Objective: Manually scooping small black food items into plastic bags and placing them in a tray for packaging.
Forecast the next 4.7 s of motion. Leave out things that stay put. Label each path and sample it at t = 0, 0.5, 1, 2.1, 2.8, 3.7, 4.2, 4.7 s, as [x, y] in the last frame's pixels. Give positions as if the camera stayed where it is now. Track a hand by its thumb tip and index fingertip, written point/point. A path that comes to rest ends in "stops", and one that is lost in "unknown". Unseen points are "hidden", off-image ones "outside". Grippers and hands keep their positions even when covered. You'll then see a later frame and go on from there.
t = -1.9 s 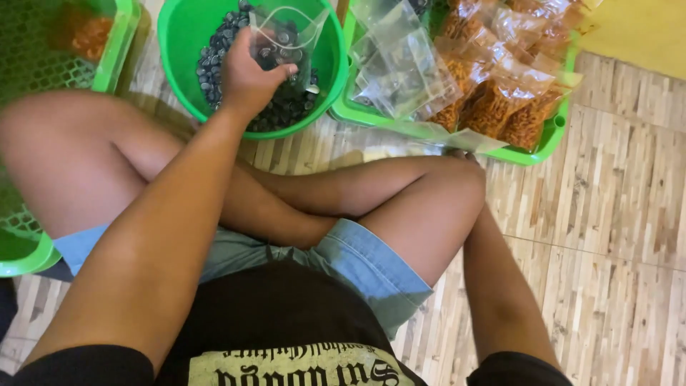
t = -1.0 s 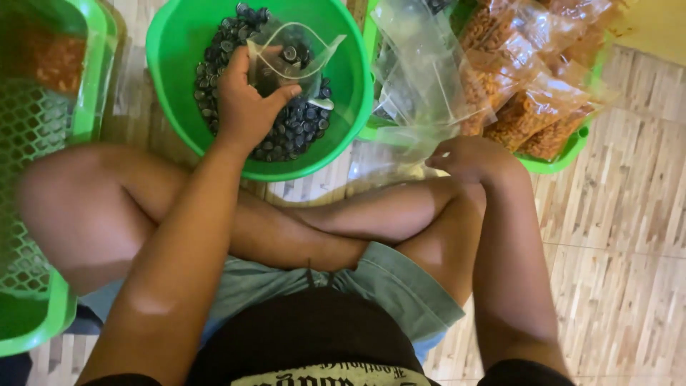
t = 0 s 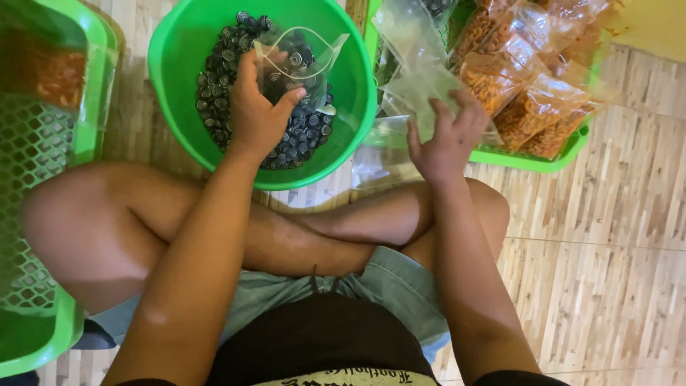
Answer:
loose bunch of empty clear bags: [420, 80] [414, 53] [411, 50] [415, 61] [437, 44] [392, 71] [395, 107] [396, 98]
left hand: [302, 91]/[275, 55] [290, 83]/[261, 42] [299, 88]/[276, 56] [299, 90]/[283, 58] [303, 89]/[286, 57] [298, 85]/[279, 50] stops
right hand: [408, 121]/[426, 100] [393, 80]/[439, 32] [402, 97]/[412, 84] [445, 46]/[435, 35] outside [403, 27]/[431, 22] [399, 89]/[405, 54] [411, 100]/[420, 73]

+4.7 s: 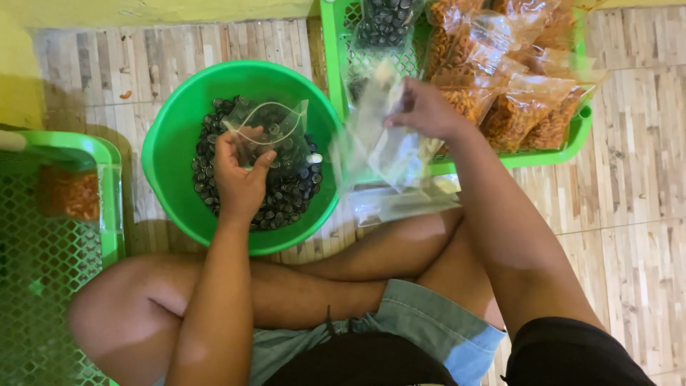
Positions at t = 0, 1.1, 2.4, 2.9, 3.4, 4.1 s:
open clear zip bag with black snacks: [270, 131] [271, 131] [280, 140] stops
loose bunch of empty clear bags: [381, 131] [406, 107] [406, 104] [317, 13] [287, 18] [255, 24]
left hand: [274, 152]/[248, 133] [273, 154]/[251, 134] [286, 159]/[256, 138] [281, 160]/[261, 142] stops
right hand: [391, 134]/[393, 107] [433, 102]/[441, 96] [417, 103]/[447, 54] outside/[372, 11] outside [287, 37]/[292, 26]

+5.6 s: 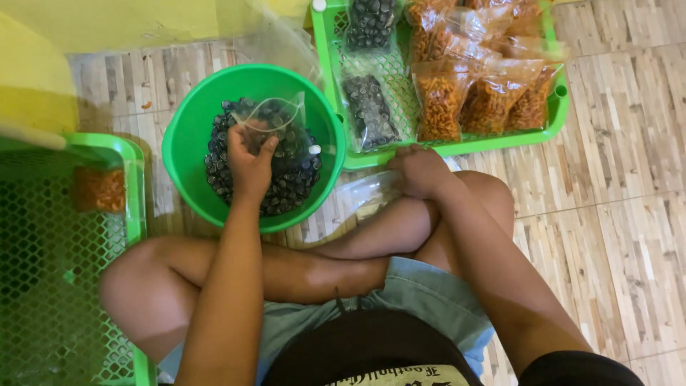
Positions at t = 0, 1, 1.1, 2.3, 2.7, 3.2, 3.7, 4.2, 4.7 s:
thin bunch of empty clear zip bags: [370, 193] [306, 26] [303, 17] [273, 48] [280, 50] stops

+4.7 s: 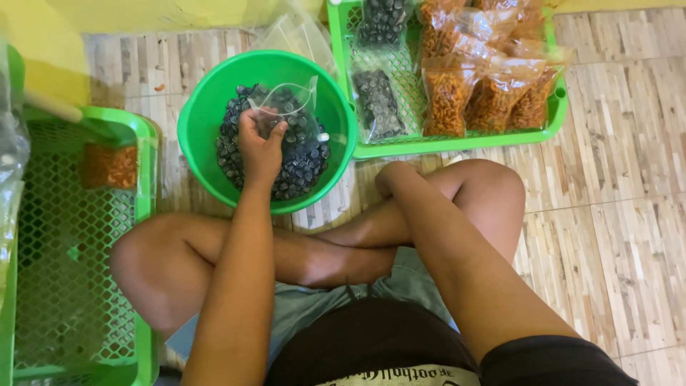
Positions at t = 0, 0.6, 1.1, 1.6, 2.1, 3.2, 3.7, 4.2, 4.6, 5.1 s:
open clear zip bag with black snacks: [287, 107] [289, 107] [286, 104] [286, 104] [288, 102] [287, 105] [286, 109] [260, 97] [250, 98] [219, 96]
metal spoon: [322, 137] [322, 137] [322, 137] [322, 137] [322, 137] hidden hidden hidden [284, 133] [282, 143]
whitish pack of empty plastic bags: hidden hidden [394, 68] [384, 20] [342, 38] [262, 48] stops
left hand: [285, 121]/[266, 114] [286, 119]/[269, 112] [283, 121]/[269, 110] [282, 120]/[268, 110] [284, 116]/[269, 111] [276, 111]/[267, 102] [296, 133]/[243, 82] [291, 128]/[242, 74] [281, 128]/[239, 76] [258, 109]/[186, 69]
right hand: [378, 187]/[377, 179] [381, 164]/[382, 168] [444, 17]/[433, 2] [433, 5]/outside outside [307, 127]/[299, 92] [306, 122]/[307, 120] [273, 126]/[280, 127] [263, 129]/[264, 131] [305, 132]/[311, 135]

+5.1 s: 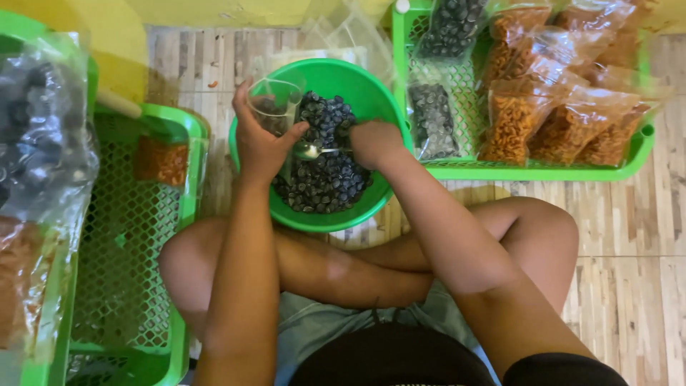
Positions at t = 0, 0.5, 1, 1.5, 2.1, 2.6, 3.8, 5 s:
open clear zip bag with black snacks: [274, 109] [284, 120] [286, 115] [297, 120] [298, 119] [305, 120] stops
metal spoon: [325, 151] [324, 155] hidden hidden [364, 113] [332, 122] hidden [357, 108]
left hand: [311, 126]/[244, 80] [312, 146]/[270, 94] [314, 139]/[268, 93] [315, 150]/[280, 90] [315, 148]/[280, 89] [320, 152]/[287, 93] [326, 139]/[296, 101] [323, 147]/[291, 98]
right hand: [352, 146]/[357, 148] [347, 151]/[347, 150] [372, 129]/[375, 133] [354, 155]/[357, 157] [377, 132]/[377, 129] [350, 135]/[350, 134] [362, 149]/[364, 150] [378, 126]/[379, 122]

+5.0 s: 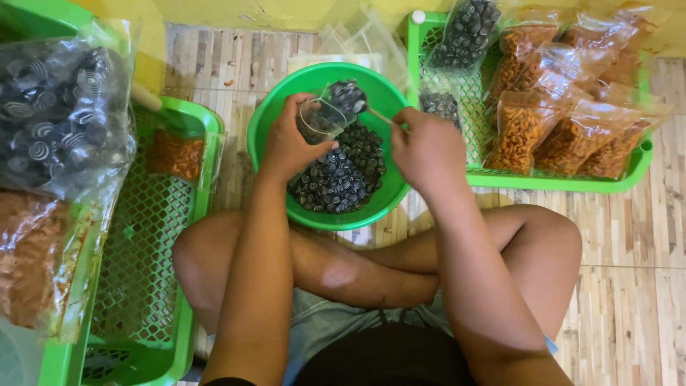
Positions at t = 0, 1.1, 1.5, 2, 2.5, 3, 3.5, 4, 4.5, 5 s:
metal spoon: [372, 110] hidden hidden [368, 135] [375, 113] [375, 96] [373, 112] [371, 125] [369, 136] [388, 103]
right hand: [394, 128]/[395, 125] [383, 148]/[386, 145] [366, 163]/[371, 156] [379, 146]/[379, 145] [401, 130]/[399, 127] [403, 121]/[400, 117] [386, 145]/[389, 144] [368, 164]/[371, 162] [384, 147]/[381, 146] [414, 123]/[413, 121]

